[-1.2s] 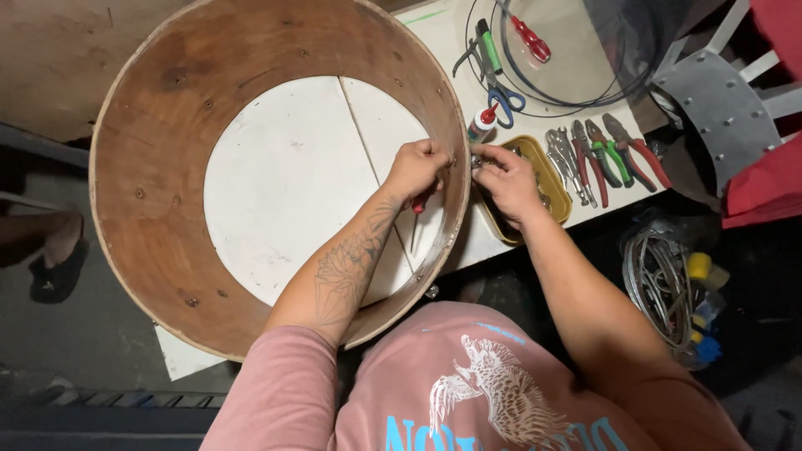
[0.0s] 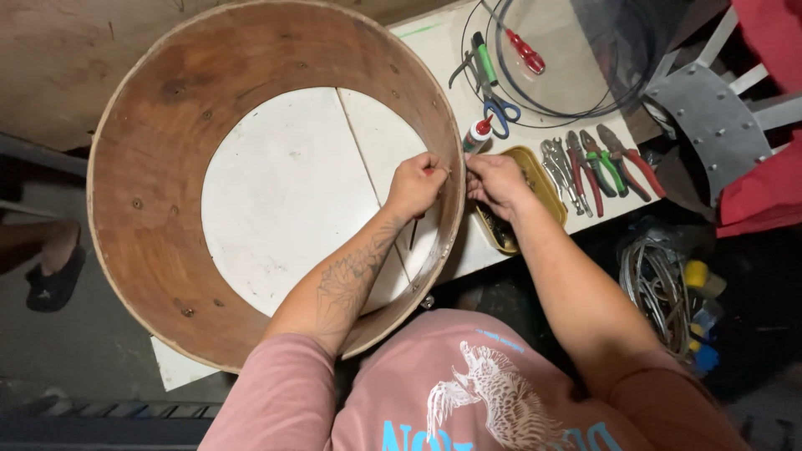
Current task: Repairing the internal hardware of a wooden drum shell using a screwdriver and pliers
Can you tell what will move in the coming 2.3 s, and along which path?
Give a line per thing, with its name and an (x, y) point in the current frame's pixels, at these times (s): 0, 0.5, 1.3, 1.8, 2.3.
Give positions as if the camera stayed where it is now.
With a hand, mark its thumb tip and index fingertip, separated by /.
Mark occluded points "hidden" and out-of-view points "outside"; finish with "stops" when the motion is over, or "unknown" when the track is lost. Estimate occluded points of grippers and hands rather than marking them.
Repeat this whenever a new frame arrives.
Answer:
chrome drum lug: (469, 177) (470, 193) (469, 184) stops
left hand: (445, 169)/(444, 169) (443, 167)/(446, 181) (452, 169)/(451, 187) (443, 169)/(444, 183) (438, 163)/(429, 181)
right hand: (465, 155)/(460, 161) (473, 179)/(467, 176) (487, 154)/(466, 162) (491, 164)/(465, 171) (493, 165)/(470, 174)

